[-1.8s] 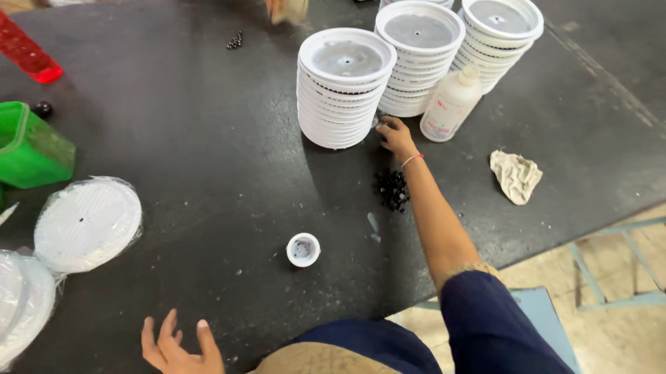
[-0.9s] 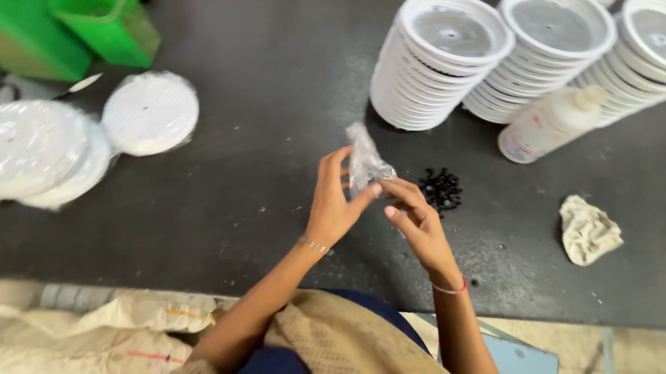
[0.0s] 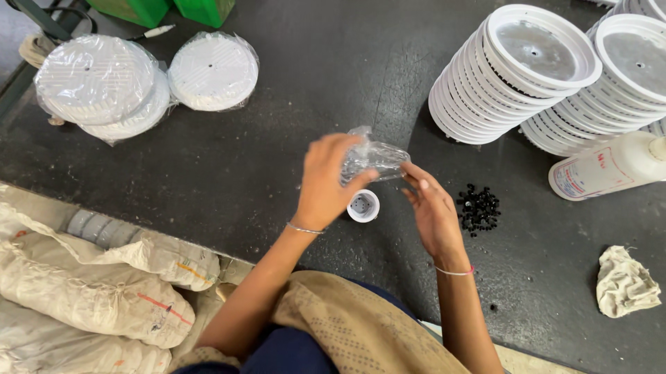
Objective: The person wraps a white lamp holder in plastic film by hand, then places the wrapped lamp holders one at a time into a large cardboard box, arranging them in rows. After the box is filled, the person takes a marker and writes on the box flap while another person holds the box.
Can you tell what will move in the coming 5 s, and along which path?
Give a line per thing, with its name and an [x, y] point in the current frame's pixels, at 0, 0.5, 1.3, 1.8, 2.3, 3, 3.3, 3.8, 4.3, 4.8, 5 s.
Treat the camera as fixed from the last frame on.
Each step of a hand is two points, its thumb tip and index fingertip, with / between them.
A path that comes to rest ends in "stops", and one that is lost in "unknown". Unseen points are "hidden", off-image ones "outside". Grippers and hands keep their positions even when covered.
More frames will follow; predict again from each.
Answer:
white lamp holder: [363, 206] [363, 206] [384, 166] [363, 155] [385, 175] [367, 175] [340, 172] [358, 195] [393, 321] outside outside
clear plastic film: [373, 158] [364, 155] [366, 143] [377, 155] [390, 179] [371, 181] [367, 179] [374, 226] [381, 345] outside outside
left hand: [361, 170]/[352, 144] [336, 160]/[350, 150] [351, 172]/[377, 138] [382, 206]/[415, 185] [392, 193]/[411, 160] [333, 161]/[328, 140] [356, 166]/[356, 153] [367, 220]/[372, 195] [379, 343]/[407, 325] outside outside
right hand: [424, 181]/[408, 165] [390, 183]/[396, 160] [400, 167]/[384, 162] [378, 173]/[373, 156] [391, 176]/[378, 164] [383, 193]/[379, 163] [361, 191]/[358, 173] [420, 245]/[433, 230] outside outside outside

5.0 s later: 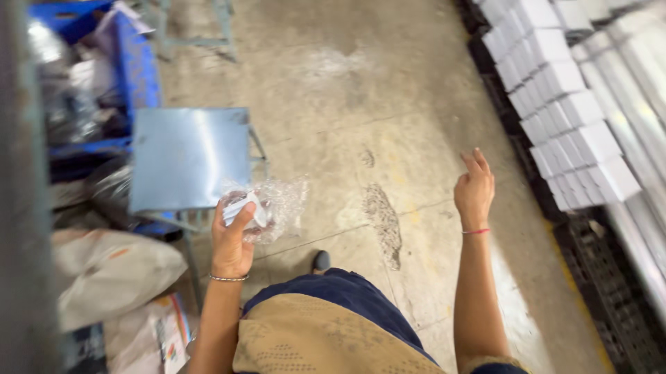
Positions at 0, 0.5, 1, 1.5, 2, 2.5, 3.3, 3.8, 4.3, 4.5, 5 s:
white lamp holder: [242, 210] [324, 142] [331, 37] outside outside outside outside outside outside outside outside
clear plastic film: [266, 209] [338, 137] [339, 30] outside outside outside outside outside outside outside outside
left hand: [252, 208]/[243, 194] [324, 133]/[321, 129] [332, 24]/[328, 19] outside outside outside outside outside outside outside outside
right hand: [467, 172]/[464, 155] [369, 185]/[391, 136] [366, 26]/[364, 18] outside outside outside outside outside outside outside outside

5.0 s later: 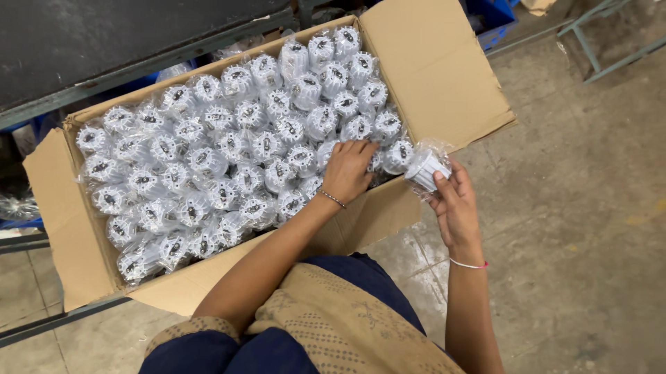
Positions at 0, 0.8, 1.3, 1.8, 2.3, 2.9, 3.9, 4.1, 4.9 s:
white lamp holder: [429, 170] [388, 142] [387, 144] [391, 139] [382, 120] [383, 119] [372, 112] [372, 115] [365, 111]
clear plastic film: [429, 169] [388, 141] [387, 143] [391, 138] [382, 120] [383, 119] [372, 112] [372, 115] [365, 111]
left hand: [370, 175]/[376, 146] [377, 188]/[379, 163] [365, 136]/[371, 122] [356, 138]/[363, 127] [363, 155]/[366, 135] [350, 111]/[356, 96] [345, 114]/[348, 94] [345, 114]/[345, 90] [349, 111]/[351, 94]
right hand: [441, 174]/[443, 156] [389, 143]/[394, 125] [385, 147]/[391, 127] [393, 134]/[397, 122] [380, 115]/[382, 104] [379, 111]/[386, 98] [368, 115]/[381, 92] [368, 118]/[377, 96] [369, 127]/[366, 95]

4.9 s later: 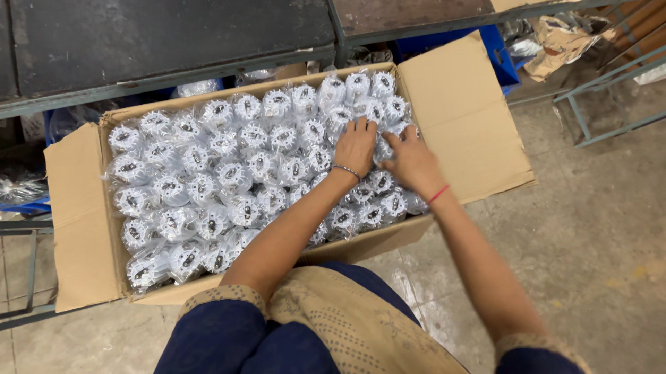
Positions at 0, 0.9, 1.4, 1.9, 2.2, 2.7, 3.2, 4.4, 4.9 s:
white lamp holder: [384, 148] [387, 156] [407, 152] [383, 159] [371, 162] [383, 152] [383, 143] [403, 134] [425, 112]
clear plastic film: [384, 148] [387, 156] [407, 152] [383, 159] [371, 162] [383, 152] [383, 143] [402, 135] [423, 115]
wrapped white lamp holder: [186, 260] [186, 260] [186, 260] [186, 260] [186, 260] [186, 260] [186, 260] [181, 259] [195, 246]
left hand: [367, 144]/[371, 129] [371, 151]/[374, 135] [361, 135]/[361, 121] [368, 138]/[366, 108] [365, 131]/[361, 101] [373, 118]/[364, 91] [382, 104]/[364, 77] [188, 246]/[181, 242] [220, 251]/[210, 226]
right hand: [385, 163]/[386, 133] [396, 172]/[388, 143] [402, 154]/[409, 133] [371, 152]/[376, 126] [375, 136]/[372, 120] [381, 152]/[377, 133] [384, 143]/[381, 126] [404, 140]/[402, 116] [425, 96]/[418, 99]

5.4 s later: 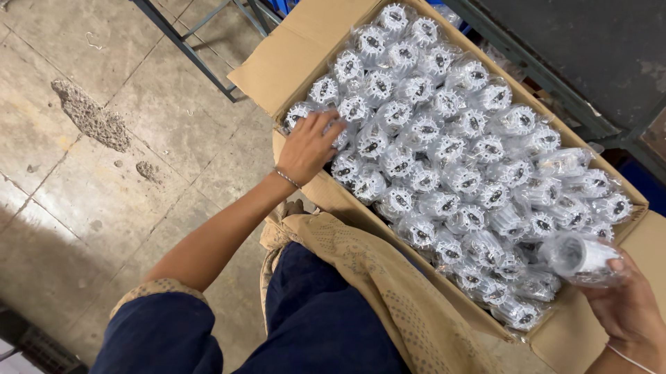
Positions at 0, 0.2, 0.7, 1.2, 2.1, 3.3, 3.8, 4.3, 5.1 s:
white lamp holder: [581, 258] [568, 251] [535, 254] [495, 248] [461, 228] [449, 214] [376, 152] [363, 164] [363, 170]
clear plastic film: [579, 258] [566, 252] [531, 253] [490, 248] [457, 228] [446, 214] [376, 152] [363, 164] [363, 170]
wrapped white lamp holder: [338, 137] [336, 136] [329, 134] [329, 134] [329, 134] [329, 134] [329, 134] [330, 125] [336, 128]
left hand: [331, 148]/[343, 128] [336, 153]/[349, 146] [344, 168]/[341, 155] [335, 174]/[342, 147] [349, 164]/[352, 137] [375, 200]/[366, 174] [372, 193]/[373, 178] [346, 138]/[338, 89] [344, 143]/[339, 115]
right hand: [612, 261]/[595, 243] [600, 257]/[584, 241] [552, 260]/[545, 239] [515, 255]/[508, 231] [478, 232]/[471, 210] [462, 218]/[460, 195] [379, 161]/[389, 135] [365, 180]/[368, 150] [366, 187]/[363, 158]

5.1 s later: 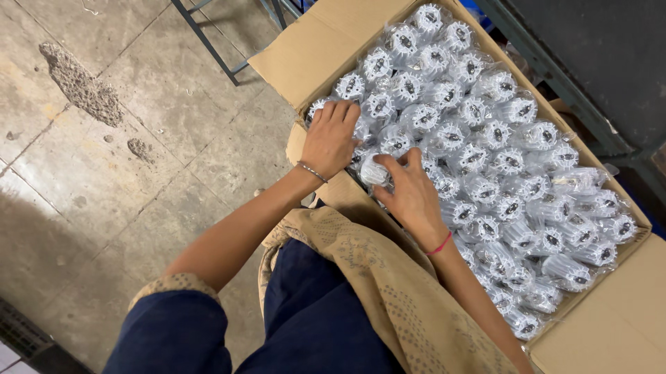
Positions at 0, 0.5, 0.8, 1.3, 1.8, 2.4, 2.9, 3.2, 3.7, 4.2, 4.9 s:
white lamp holder: [376, 170] [387, 170] [377, 168] [371, 171] [406, 165] [463, 204] [475, 222] [472, 215] [473, 216] [467, 218] [459, 213]
clear plastic film: [376, 170] [387, 170] [377, 168] [371, 171] [403, 165] [460, 202] [472, 220] [471, 214] [471, 214] [465, 216] [456, 211]
wrapped white lamp holder: [361, 127] hidden hidden hidden [348, 119] [346, 126] stops
left hand: [358, 141]/[357, 112] [359, 143]/[372, 132] [354, 177]/[358, 149] [353, 144]/[352, 133] [354, 153]/[360, 144] [345, 166]/[345, 166] [368, 200]/[364, 170] [373, 182]/[375, 174] [374, 176]/[373, 174] [366, 181]/[366, 178] [369, 191]/[371, 191]
right hand: [377, 188]/[377, 158] [385, 187]/[390, 156] [376, 190]/[380, 158] [367, 190]/[374, 156] [404, 182]/[416, 155] [468, 218]/[478, 193] [480, 235]/[488, 211] [477, 228]/[485, 204] [479, 231]/[487, 205] [471, 233]/[482, 207] [463, 227]/[472, 201]

